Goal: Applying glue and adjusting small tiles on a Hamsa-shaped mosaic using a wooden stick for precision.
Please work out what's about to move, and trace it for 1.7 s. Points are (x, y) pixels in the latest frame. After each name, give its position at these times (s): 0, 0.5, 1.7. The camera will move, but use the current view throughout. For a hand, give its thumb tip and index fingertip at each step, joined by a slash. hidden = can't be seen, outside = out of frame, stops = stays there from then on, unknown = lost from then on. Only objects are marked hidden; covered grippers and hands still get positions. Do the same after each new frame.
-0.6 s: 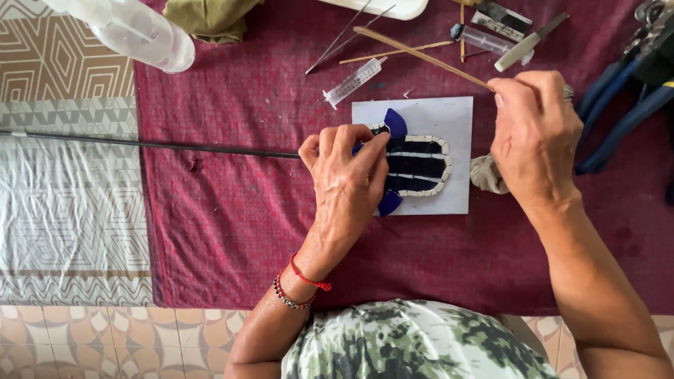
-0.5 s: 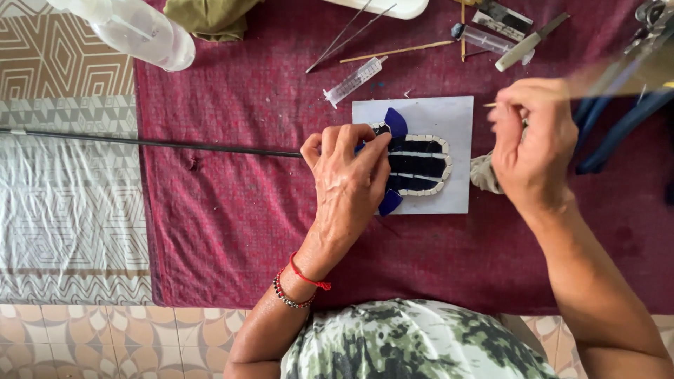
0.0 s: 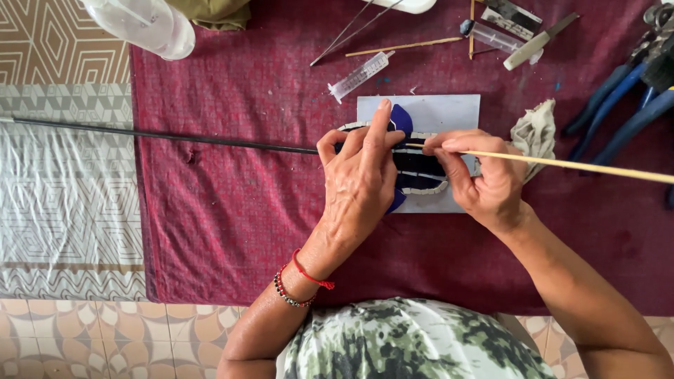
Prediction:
long flat wooden stick: (553, 163) (536, 167) (549, 77)
left hand: (381, 153)/(385, 107) (386, 147)/(382, 104) (411, 171)/(432, 136)
right hand: (438, 149)/(448, 145) (417, 151)/(419, 139) (497, 150)/(520, 118)

